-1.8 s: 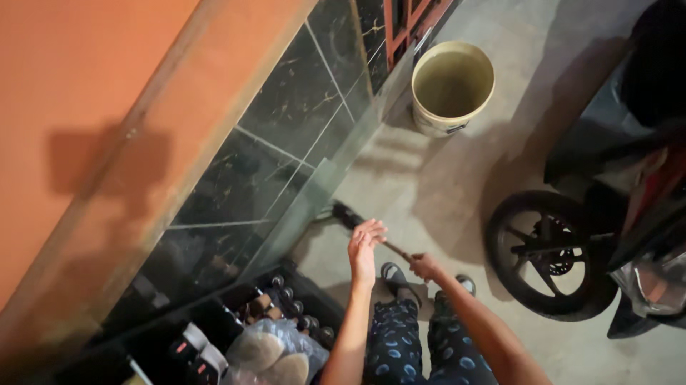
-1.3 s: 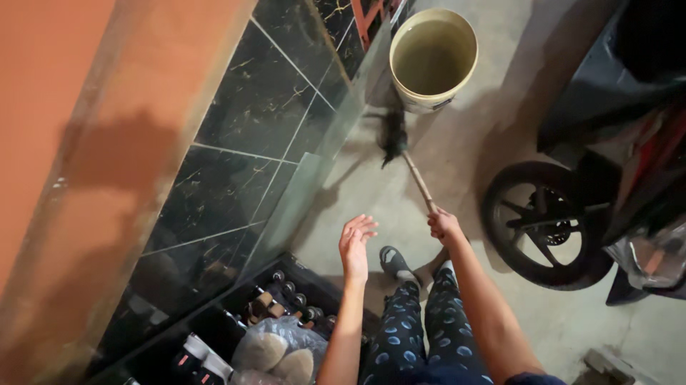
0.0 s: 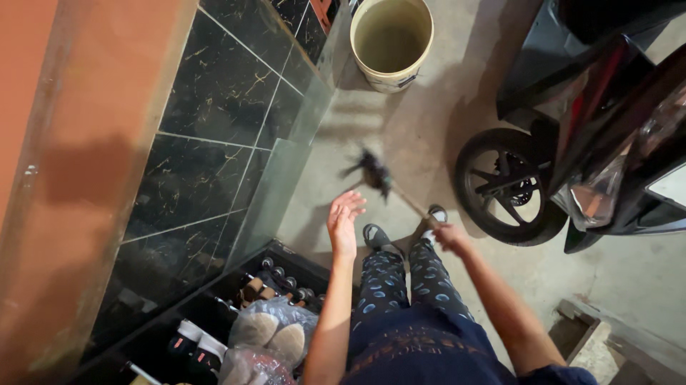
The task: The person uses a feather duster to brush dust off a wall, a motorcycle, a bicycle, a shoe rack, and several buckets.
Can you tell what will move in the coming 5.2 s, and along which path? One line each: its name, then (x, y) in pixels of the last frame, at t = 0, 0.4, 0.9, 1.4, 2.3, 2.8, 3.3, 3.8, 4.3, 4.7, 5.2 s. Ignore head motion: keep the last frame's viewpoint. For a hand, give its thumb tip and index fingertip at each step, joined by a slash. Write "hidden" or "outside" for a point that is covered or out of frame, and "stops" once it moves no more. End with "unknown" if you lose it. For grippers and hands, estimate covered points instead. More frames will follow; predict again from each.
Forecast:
black-bristled broom with wooden handle: (401, 194) (444, 149) (392, 212) (460, 160) (414, 204) (476, 117) (441, 143) (390, 183) (430, 128) (480, 103) (421, 171)
left hand: (346, 207)/(350, 193) (353, 207)/(357, 193) (368, 197)/(373, 184) (377, 197)/(380, 183) (398, 177)/(402, 163) (394, 175)/(398, 163) (399, 169)/(402, 158) (380, 175)/(383, 163) (373, 176)/(375, 164) (385, 173)/(387, 162) (401, 170)/(404, 158)
right hand: (430, 229)/(425, 223) (458, 203)/(459, 190) (431, 252)/(425, 241) (490, 203)/(490, 198) (458, 239)/(449, 228) (502, 158)/(499, 156) (479, 212)/(475, 201) (415, 198)/(408, 196) (466, 167)/(461, 163) (495, 154)/(495, 143) (466, 216)/(457, 210)

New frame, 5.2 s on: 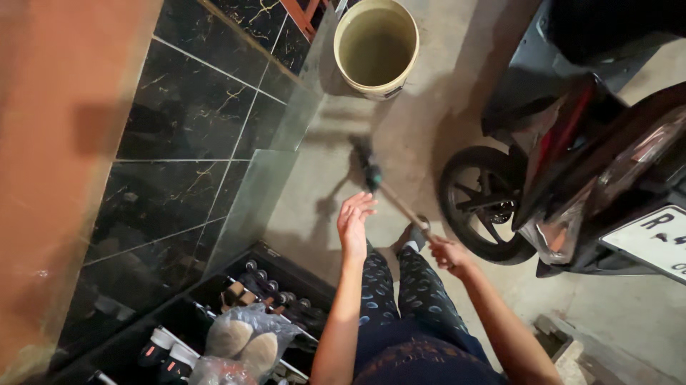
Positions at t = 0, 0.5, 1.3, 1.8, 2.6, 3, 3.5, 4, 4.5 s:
black-bristled broom with wooden handle: (390, 197) (442, 178) (425, 194) (454, 175) (484, 62) outside (476, 66) outside outside
left hand: (356, 208)/(362, 194) (354, 212)/(359, 198) (373, 201)/(378, 184) (394, 172)/(401, 158) outside outside outside outside outside
right hand: (430, 246)/(423, 238) (475, 227)/(470, 218) (466, 253)/(460, 237) (479, 202)/(474, 207) (486, 101)/(489, 92) (496, 64)/(509, 50) (486, 119)/(492, 108) (529, 40)/(531, 31) outside

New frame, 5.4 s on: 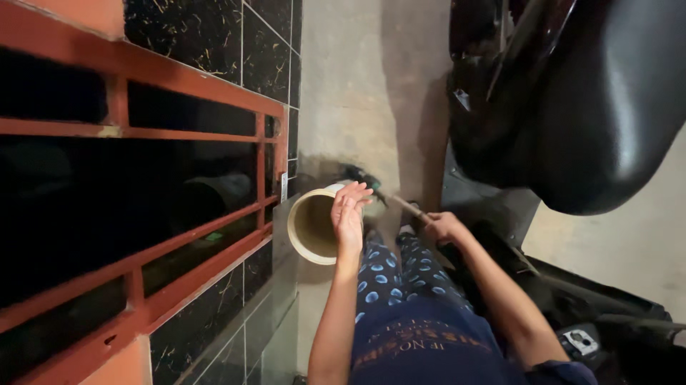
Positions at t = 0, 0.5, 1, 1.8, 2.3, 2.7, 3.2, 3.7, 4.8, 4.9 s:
black-bristled broom with wooden handle: (394, 199) (398, 118) (330, 176) (382, 88) (329, 160) (332, 137) (364, 74) (329, 151) (307, 104) (305, 104)
left hand: (350, 199)/(355, 183) (322, 182)/(326, 168) (288, 137)/(297, 123) (275, 131)/(286, 117) (286, 128)/(295, 114) (286, 132)/(294, 119) (286, 131)/(294, 118) (280, 131)/(288, 118) (274, 122)/(282, 110) (271, 125)/(279, 113)
right hand: (421, 226)/(418, 215) (420, 175)/(426, 159) (358, 206)/(358, 202) (403, 143)/(403, 133) (362, 195)/(360, 186) (356, 156)/(356, 149) (385, 134)/(389, 116) (369, 175)/(367, 168) (349, 141)/(346, 134) (340, 134)/(339, 129)

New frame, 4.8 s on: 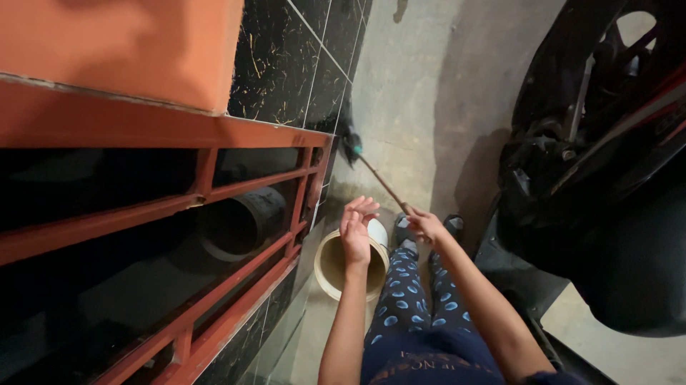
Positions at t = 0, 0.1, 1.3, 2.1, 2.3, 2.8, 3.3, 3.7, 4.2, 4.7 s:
black-bristled broom with wooden handle: (371, 169) (368, 167) (400, 157) (387, 212) (390, 215) (473, 162) (447, 222) (498, 190) (484, 185) (486, 206)
left hand: (354, 213)/(362, 198) (350, 215)/(357, 200) (359, 217)/(367, 203) (375, 213)/(384, 197) (372, 215)/(382, 199) (377, 221)/(387, 206) (408, 220)/(418, 205) (411, 220)/(419, 205) (418, 215)/(427, 200) (422, 210)/(430, 195)
right hand: (407, 217)/(404, 205) (399, 206)/(397, 197) (422, 199)/(420, 196) (408, 244)/(404, 236) (420, 248)/(416, 238) (485, 219)/(493, 203) (483, 268)/(481, 253) (517, 237)/(520, 224) (520, 254)/(520, 234) (528, 242)/(522, 233)

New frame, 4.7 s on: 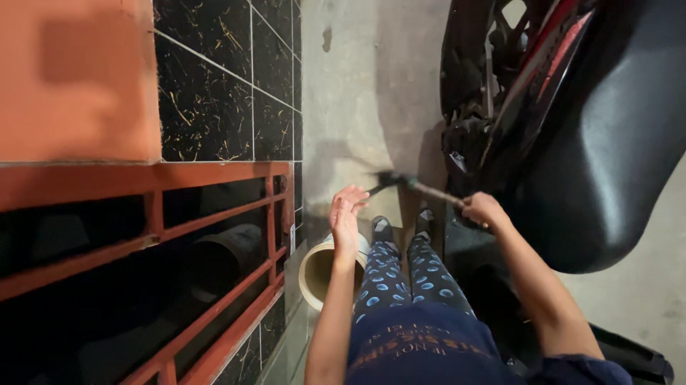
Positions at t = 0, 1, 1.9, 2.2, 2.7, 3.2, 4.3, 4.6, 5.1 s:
black-bristled broom with wooden handle: (422, 188) (428, 191) (391, 71) (340, 130) (365, 100) (366, 78) (357, 56) (345, 70) (323, 97)
left hand: (345, 201)/(352, 187) (374, 187)/(380, 172) (309, 92)/(318, 80) (306, 83)/(315, 72) (289, 92)/(296, 80) (244, 81)/(265, 60) (232, 93)/(250, 73) (240, 88)/(260, 69) (241, 84)/(264, 65)
right hand: (464, 211)/(459, 205) (470, 217)/(464, 207) (420, 137)/(424, 119) (375, 164)/(371, 150) (393, 128)/(392, 122) (399, 131)/(398, 109) (384, 97)/(386, 98) (375, 121)/(376, 116) (355, 126)/(354, 128)

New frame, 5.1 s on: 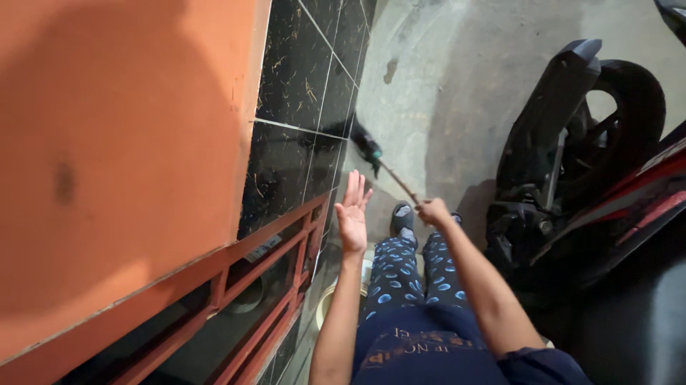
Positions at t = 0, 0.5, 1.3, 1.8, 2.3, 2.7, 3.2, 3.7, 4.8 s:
black-bristled broom with wooden handle: (387, 168) (467, 139) (472, 190) (507, 136) (471, 196) (508, 143) (552, 51) (446, 114) (477, 51)
left hand: (334, 205)/(353, 172) (342, 200)/(362, 167) (387, 188)/(409, 159) (382, 185)/(404, 159) (402, 163)/(427, 137) (407, 136)/(428, 114) (448, 67)/(466, 48) (438, 62)/(453, 39) (408, 57)/(422, 37)
right hand: (414, 206)/(412, 206) (474, 190)/(474, 188) (508, 227)/(506, 219) (514, 201)/(521, 188) (501, 235)/(498, 226) (525, 187)/(528, 176) (556, 119)/(558, 104) (494, 158)/(486, 147) (520, 120)/(520, 106)

